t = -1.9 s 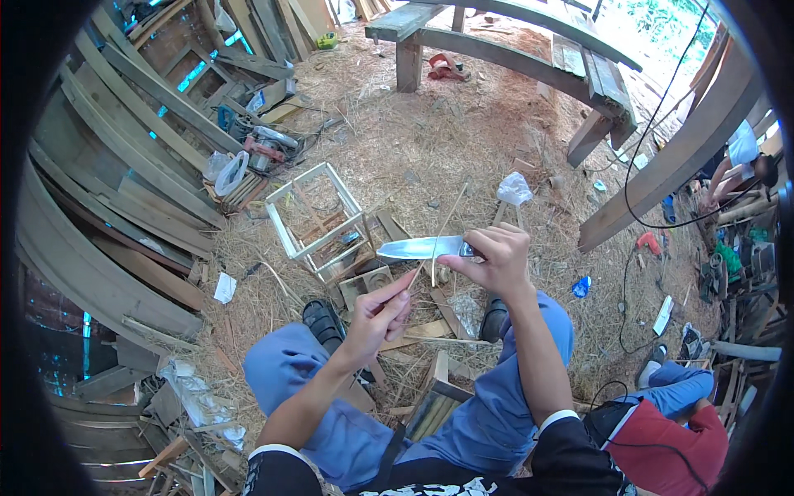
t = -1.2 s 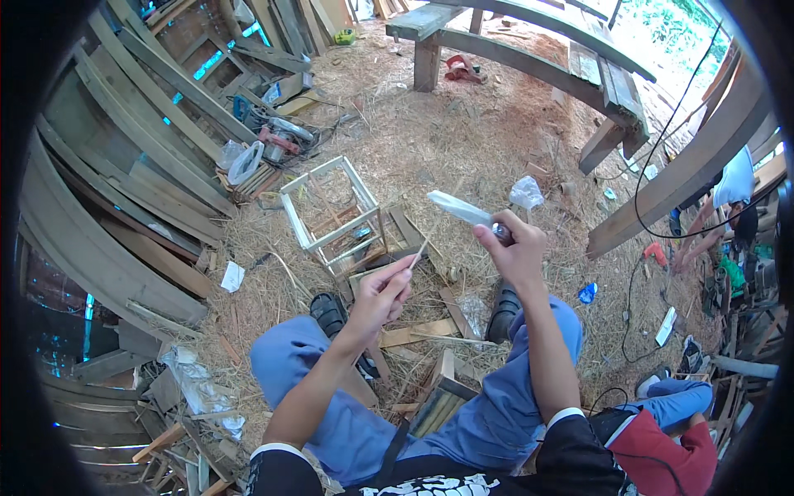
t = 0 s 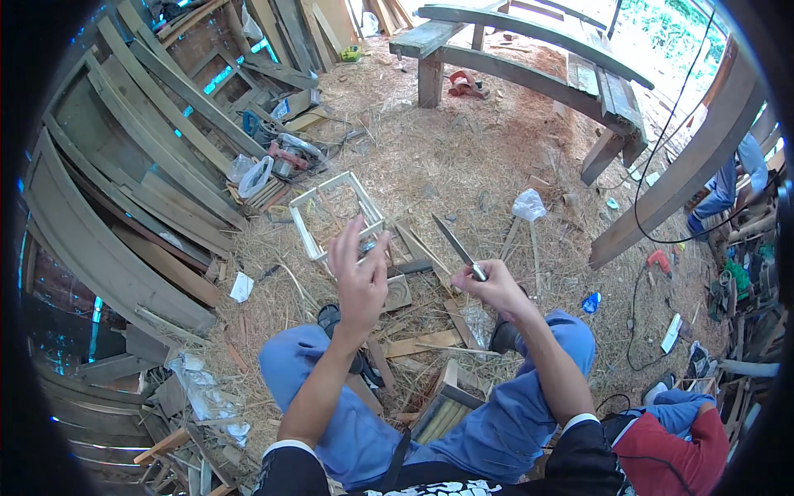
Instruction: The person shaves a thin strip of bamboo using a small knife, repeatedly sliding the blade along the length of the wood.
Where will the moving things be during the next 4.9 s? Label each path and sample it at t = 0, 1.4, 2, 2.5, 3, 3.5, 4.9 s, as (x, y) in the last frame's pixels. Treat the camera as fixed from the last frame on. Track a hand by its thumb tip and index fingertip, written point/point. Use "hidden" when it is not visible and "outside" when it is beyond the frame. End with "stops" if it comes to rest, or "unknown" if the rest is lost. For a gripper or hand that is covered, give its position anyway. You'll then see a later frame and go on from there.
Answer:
small knife with steel blade: (463, 252) (419, 263) (531, 188) (414, 284) (448, 256) (416, 288) (442, 262)
thin bamboo strip: hidden (447, 179) (482, 241) (450, 202) (448, 219) (454, 218) (449, 245)
left hand: (386, 262)/(391, 246) (416, 265)/(421, 245) (429, 314)/(442, 295) (413, 288)/(422, 271) (414, 297)/(427, 287) (411, 296)/(424, 280) (414, 305)/(422, 286)
right hand: (454, 281)/(458, 285) (429, 274)/(441, 260) (525, 215)/(532, 215) (427, 296)/(438, 273) (459, 271)/(474, 254) (423, 299)/(436, 282) (453, 270)/(467, 260)

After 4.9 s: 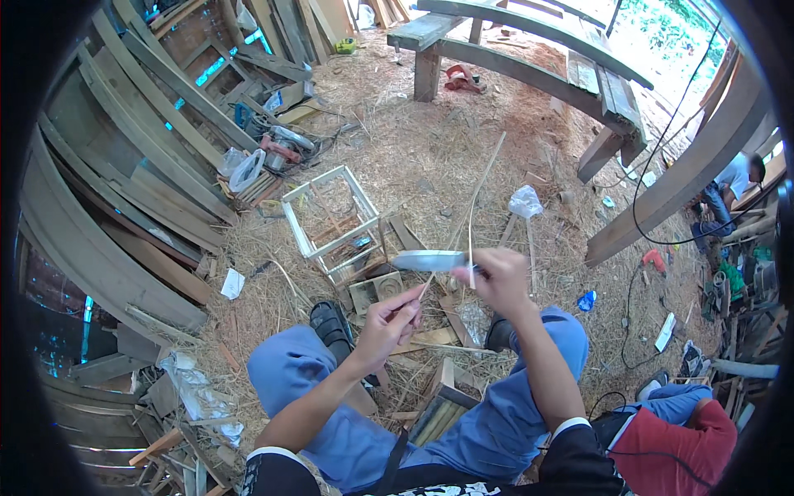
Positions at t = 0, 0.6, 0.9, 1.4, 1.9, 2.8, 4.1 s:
small knife with steel blade: (444, 262) (468, 237) (462, 237) (456, 247) (446, 258) (497, 225) (493, 221)
thin bamboo strip: (452, 244) (454, 250) (448, 258) (433, 253) (441, 246) (456, 253) (439, 260)
left hand: (414, 306)/(423, 286) (414, 300)/(424, 303) (422, 294)/(430, 289) (411, 287)/(421, 277) (426, 281)/(435, 270) (430, 297)/(434, 273) (407, 305)/(413, 284)
right hand: (456, 271)/(470, 260) (471, 251)/(491, 240) (465, 254)/(486, 241) (458, 262)/(479, 246) (449, 273)/(469, 255) (488, 249)/(506, 242) (503, 227)/(520, 234)

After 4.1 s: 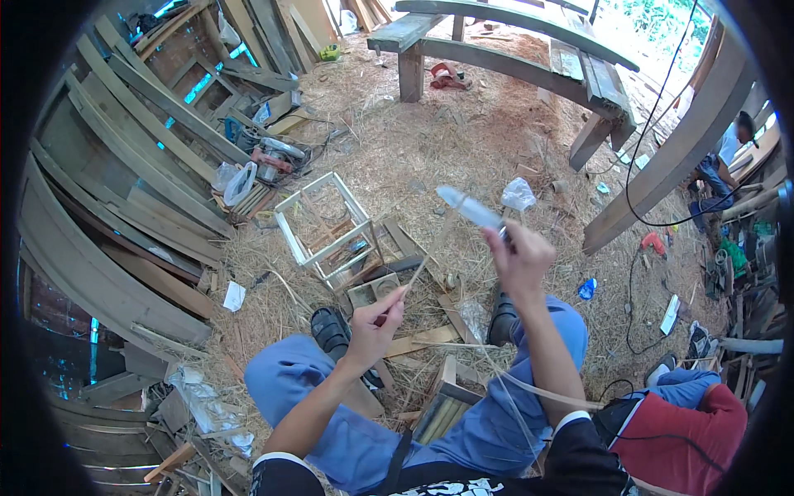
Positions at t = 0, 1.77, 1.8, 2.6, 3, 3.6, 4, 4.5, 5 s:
small knife with steel blade: (479, 215) (446, 232) (436, 229) (436, 254) (422, 266) (415, 275) (421, 279) (438, 263) (434, 266)
thin bamboo strip: (428, 257) (458, 212) (458, 207) (446, 218) (452, 203) (455, 210) (459, 200) (451, 210) (454, 213)
left hand: (399, 303)/(404, 283) (423, 280)/(436, 275) (422, 278)/(434, 272) (409, 288)/(420, 274) (415, 282)/(425, 280) (413, 287)/(418, 263) (420, 287)/(427, 267) (422, 282)/(433, 282) (412, 295)/(422, 272)
right hand: (489, 220)/(507, 226) (456, 235)/(443, 231) (450, 241)/(440, 234) (446, 258)/(464, 248) (428, 276)/(447, 260) (423, 286)/(439, 273) (428, 291)/(447, 270) (449, 263)/(473, 254) (448, 263)/(468, 255)

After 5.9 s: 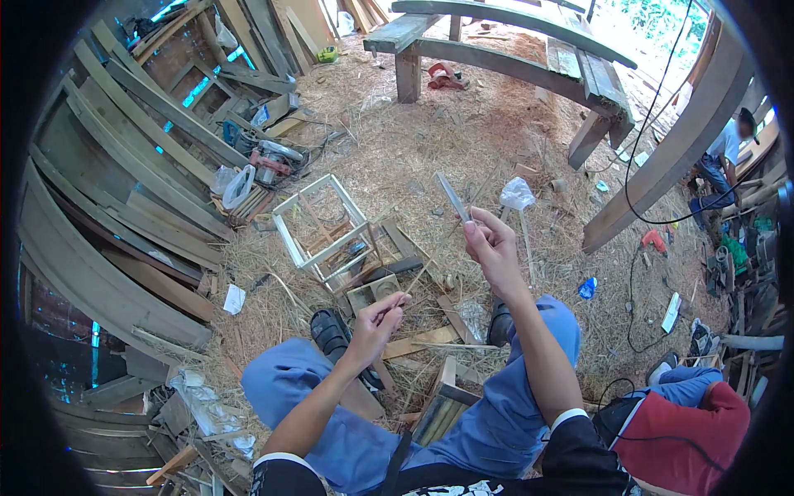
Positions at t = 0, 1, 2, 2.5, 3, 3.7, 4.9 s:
small knife with steel blade: (458, 207) (411, 253) (412, 284) (479, 211) (426, 260) (517, 181) (523, 169)
thin bamboo strip: (429, 264) (409, 266) (428, 247) (430, 282) (418, 275) (432, 293) (432, 290)
left hand: (398, 309)/(409, 298) (400, 286)/(405, 273) (414, 292)/(419, 265) (417, 298)/(430, 278) (409, 273)/(416, 253) (427, 303)/(437, 279) (429, 297)/(440, 272)
right hand: (461, 228)/(457, 216) (429, 258)/(437, 242) (419, 298)/(439, 284) (473, 235)/(493, 238) (434, 266)/(453, 260) (513, 205)/(524, 216) (517, 195)/(521, 203)

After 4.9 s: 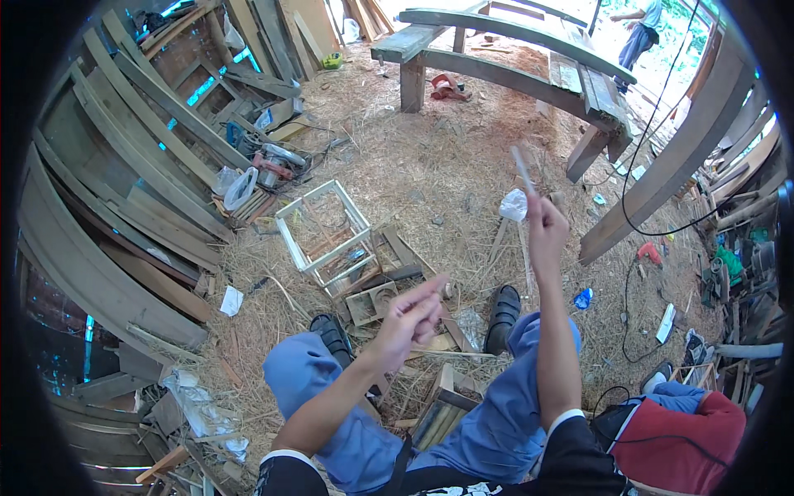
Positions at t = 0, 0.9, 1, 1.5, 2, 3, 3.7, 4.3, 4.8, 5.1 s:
small knife with steel blade: (526, 180) (433, 262) (433, 261) (416, 272) (446, 252) (437, 262) (446, 255) (484, 222) (474, 238) (485, 211)
thin bamboo strip: (435, 294) (427, 277) (425, 276) (419, 278) (426, 273) (436, 282) (436, 290) stops
left hand: (433, 301)/(444, 277) (419, 284)/(428, 275) (418, 282)/(428, 273) (412, 283)/(418, 283) (422, 279)/(431, 268) (433, 284)/(442, 272) (435, 290)/(443, 275) (436, 298)/(446, 282) (430, 302)/(440, 286) (431, 292)/(439, 275)
right hand: (520, 204)/(522, 213) (435, 274)/(454, 260) (436, 272)/(458, 260) (422, 283)/(446, 274) (450, 259)/(473, 253) (452, 259)/(468, 257) (453, 265)/(473, 262) (480, 237)/(495, 241) (482, 244)/(501, 248) (486, 230)/(501, 241)

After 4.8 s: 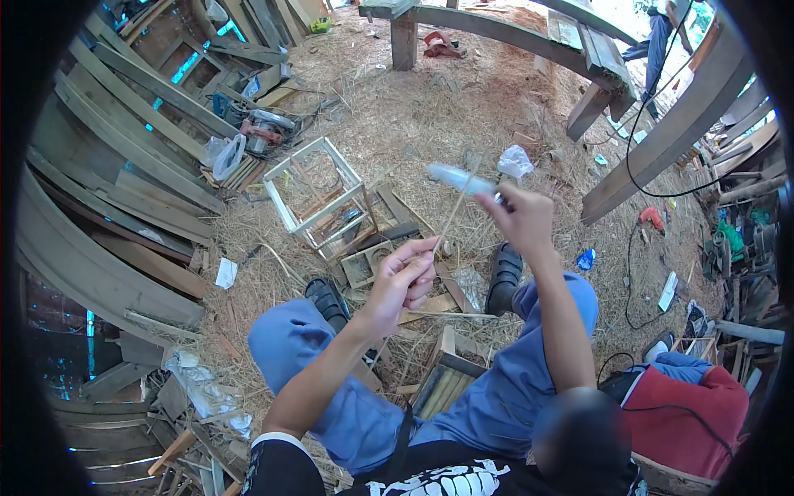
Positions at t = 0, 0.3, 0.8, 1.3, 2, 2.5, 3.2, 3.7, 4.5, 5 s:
small knife with steel blade: (473, 185) (484, 156) (458, 206) (431, 222) (507, 151) (434, 216) (422, 211) (495, 155) (403, 220) (492, 176)
thin bamboo strip: (437, 244) (434, 242) (401, 235) (427, 235) (436, 230) (419, 233) (408, 225) (394, 231) (409, 232) (404, 242)
left hand: (427, 255)/(438, 237) (428, 244)/(436, 225) (397, 233)/(398, 207) (423, 231)/(429, 207) (424, 240)/(435, 215) (420, 233)/(424, 210) (403, 225)/(412, 202) (387, 234)/(398, 212) (404, 226)/(412, 205) (404, 248)/(413, 229)
right hand: (482, 191)/(502, 196) (485, 176)/(502, 189) (467, 226)/(475, 212) (445, 232)/(444, 213) (518, 178)/(514, 174) (453, 217)/(447, 203) (444, 214)/(443, 196) (515, 176)/(517, 168) (426, 226)/(426, 209) (506, 197)/(509, 193)

